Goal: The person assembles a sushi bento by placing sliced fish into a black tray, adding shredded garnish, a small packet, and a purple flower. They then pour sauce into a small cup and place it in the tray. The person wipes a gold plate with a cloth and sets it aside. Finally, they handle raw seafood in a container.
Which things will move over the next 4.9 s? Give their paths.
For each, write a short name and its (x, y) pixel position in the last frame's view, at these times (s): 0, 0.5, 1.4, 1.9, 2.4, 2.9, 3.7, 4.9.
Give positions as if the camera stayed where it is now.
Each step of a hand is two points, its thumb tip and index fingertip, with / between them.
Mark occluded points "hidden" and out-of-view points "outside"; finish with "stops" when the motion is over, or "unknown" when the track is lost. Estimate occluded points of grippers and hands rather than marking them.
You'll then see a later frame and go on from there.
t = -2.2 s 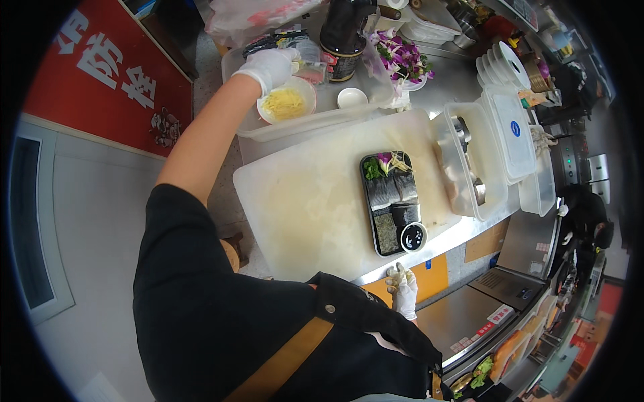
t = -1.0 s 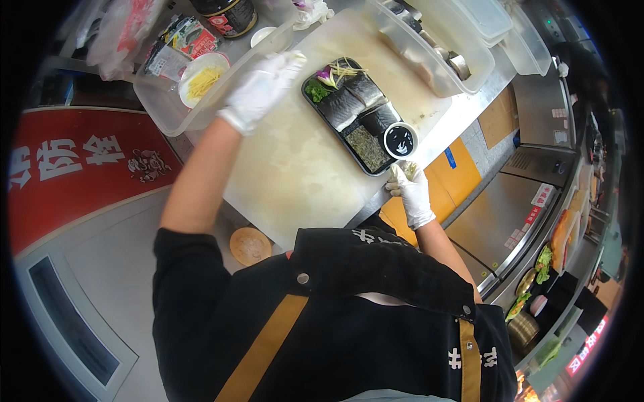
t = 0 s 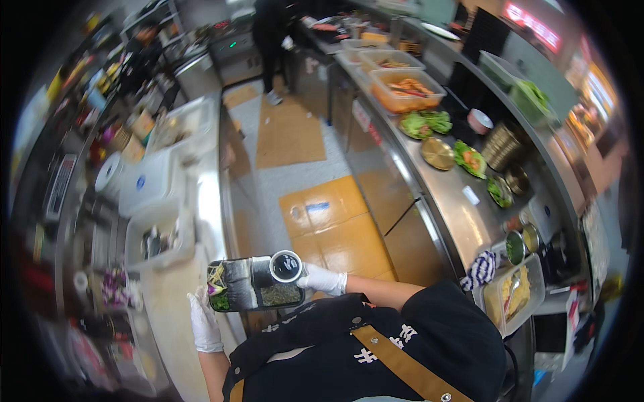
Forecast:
black tray of sliced fish with garnish and sauce cup: (256, 283) (324, 261) (585, 192) (594, 179) (597, 162) hidden hidden hidden
small white paper slip: (471, 195) (471, 195) (471, 195) (471, 195) (471, 195) (471, 195) (456, 225) hidden
left hand: (188, 295)/(202, 286) (263, 215)/(286, 215) (362, 155)/(372, 168) (365, 158)/(370, 170) (363, 170)/(359, 182) (385, 175)/(386, 175) (329, 195)/(326, 197) (321, 244)/(313, 241)
right hand: (294, 287)/(281, 273) (355, 300)/(359, 274) (586, 217)/(591, 212) (596, 188)/(600, 187) (594, 168)/(598, 166) (590, 156)/(593, 153) (456, 243)/(466, 231) unknown

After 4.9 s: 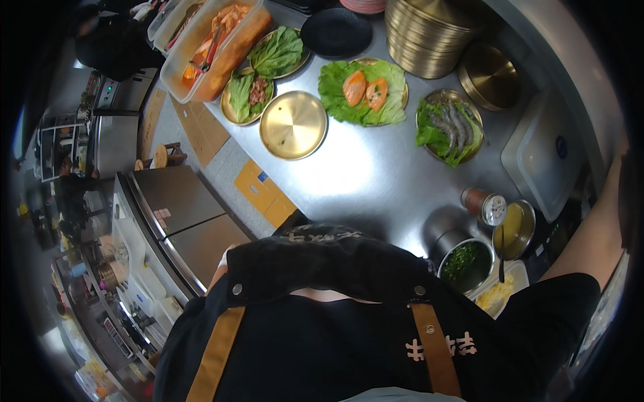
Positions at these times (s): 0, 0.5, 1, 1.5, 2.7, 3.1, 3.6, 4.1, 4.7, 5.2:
purple and white striped cloth: (415, 280) (415, 280) (378, 237) (440, 182) (313, 87) (361, 219) (392, 255) (405, 214) (318, 301) (378, 354)
empty round gold plate: (293, 125) (293, 125) (293, 125) (293, 125) (205, 212) (214, 191) (251, 216) (263, 268) (344, 334) (336, 323)
left hand: (254, 239)/(249, 235) (254, 175)/(256, 178) (275, 126)/(277, 128) (279, 149)/(286, 150) (205, 229)/(207, 224) (206, 200)/(209, 191) (230, 198)/(241, 187) (243, 252)/(253, 232) (318, 303)/(336, 292) (321, 302)/(335, 285)

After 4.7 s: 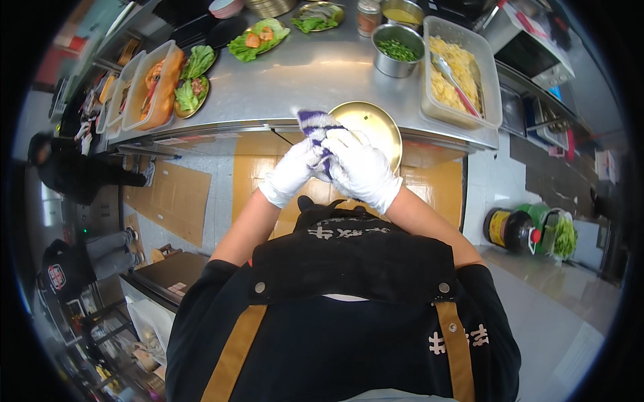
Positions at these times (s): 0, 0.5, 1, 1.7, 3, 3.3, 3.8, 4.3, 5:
purple and white striped cloth: (319, 136) (455, 211) (388, 115) (381, 158) (428, 198) (382, 141) (350, 69) (452, 225) (341, 148)
empty round gold plate: (366, 136) (353, 143) (378, 165) (346, 149) (247, 172) (290, 151) (238, 215) (285, 160) (343, 176)
left hand: (325, 146)/(335, 134) (328, 148)/(333, 140) (364, 176)/(366, 154) (320, 123)/(321, 137) (217, 180)/(230, 172) (248, 153)/(261, 147) (211, 230)/(216, 218) (247, 168)/(260, 157) (340, 144)/(348, 137)
right hand: (331, 164)/(324, 147) (453, 196)/(451, 193) (383, 147)/(389, 135) (368, 131)/(361, 127) (422, 183)/(423, 179) (386, 130)/(385, 119) (346, 72)/(345, 61) (444, 207)/(444, 203) (346, 163)/(325, 126)

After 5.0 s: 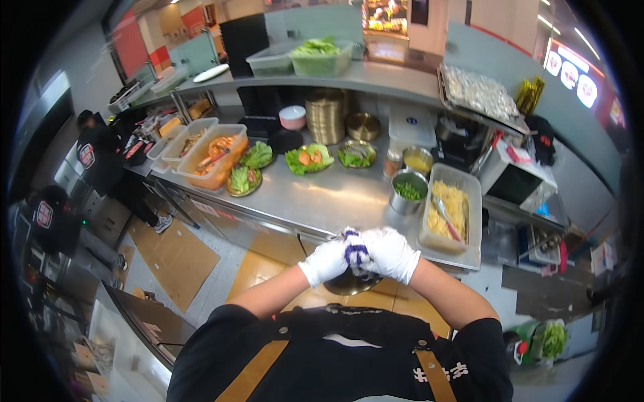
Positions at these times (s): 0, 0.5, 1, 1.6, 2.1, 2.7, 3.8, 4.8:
purple and white striped cloth: (356, 251) (386, 279) (384, 224) (321, 280) (331, 259) (383, 207) (344, 219) (386, 296)
empty round gold plate: (351, 276) (302, 205) (341, 233) (332, 244) (332, 233) (313, 243) (354, 240) (297, 251)
left hand: (354, 253)/(360, 249) (271, 195)/(280, 195) (320, 224)/(321, 214) (305, 230)/(315, 230) (324, 231)/(328, 226) (316, 247)/(321, 232) (311, 230)/(332, 221) (258, 255)/(273, 250)
right hand: (358, 263)/(349, 234) (401, 276)/(391, 261) (380, 246)/(396, 217) (331, 293)/(318, 288) (340, 271)/(326, 251) (399, 203)/(394, 199) (345, 246)/(340, 234) (382, 296)/(388, 290)

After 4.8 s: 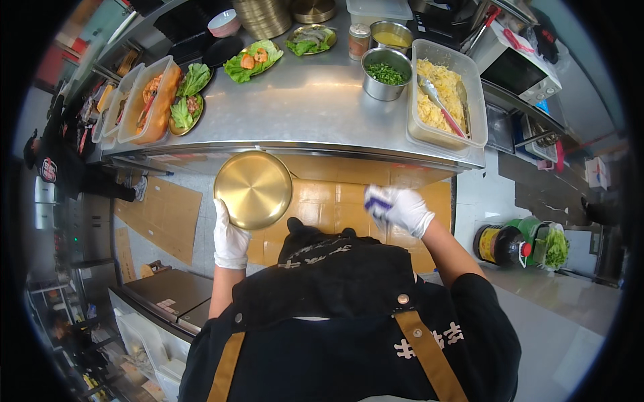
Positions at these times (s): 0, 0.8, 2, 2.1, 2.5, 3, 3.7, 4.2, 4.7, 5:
purple and white striped cloth: (379, 206) (368, 112) (387, 147) (378, 115) (374, 121) (379, 122) (374, 107) (390, 107) (385, 99) (382, 107)
empty round gold plate: (253, 190) (247, 123) (311, 103) (313, 106) (309, 101) (315, 13) stops
left hand: (217, 201)/(234, 187) (214, 132)/(235, 129) (308, 132)/(307, 115) (297, 116)/(287, 103) (283, 113)/(285, 119) (307, 25)/(309, 30) (302, 68)/(307, 68) (283, 120)/(284, 122) (270, 175)/(271, 180) (254, 226)/(252, 226)
right hand: (375, 207)/(381, 198) (365, 127)/(372, 117) (383, 161)/(393, 141) (373, 140)/(383, 114) (363, 136)/(378, 118) (371, 138)/(386, 124) (365, 125)/(370, 109) (364, 138)/(370, 113) (368, 125)/(363, 107) (365, 174)/(360, 166)

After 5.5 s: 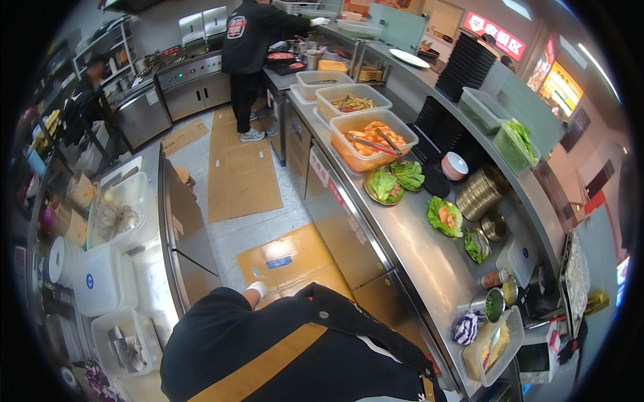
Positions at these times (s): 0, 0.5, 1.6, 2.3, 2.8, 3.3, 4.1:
clear plastic lid with blue sticker: (97, 280) (97, 280) (97, 280) (92, 278) (67, 295) (119, 397) outside
left hand: (267, 294)/(264, 292) (237, 314)/(237, 314) (257, 327)/(255, 331) (120, 272)/(98, 258) (74, 306)/(61, 288) outside/(128, 398) outside
right hand: (389, 324)/(386, 322) (367, 308)/(364, 307) (370, 300)/(368, 301) (320, 301)/(320, 303) (299, 285)/(300, 288) (194, 202)/(188, 200) (116, 171)/(118, 163)

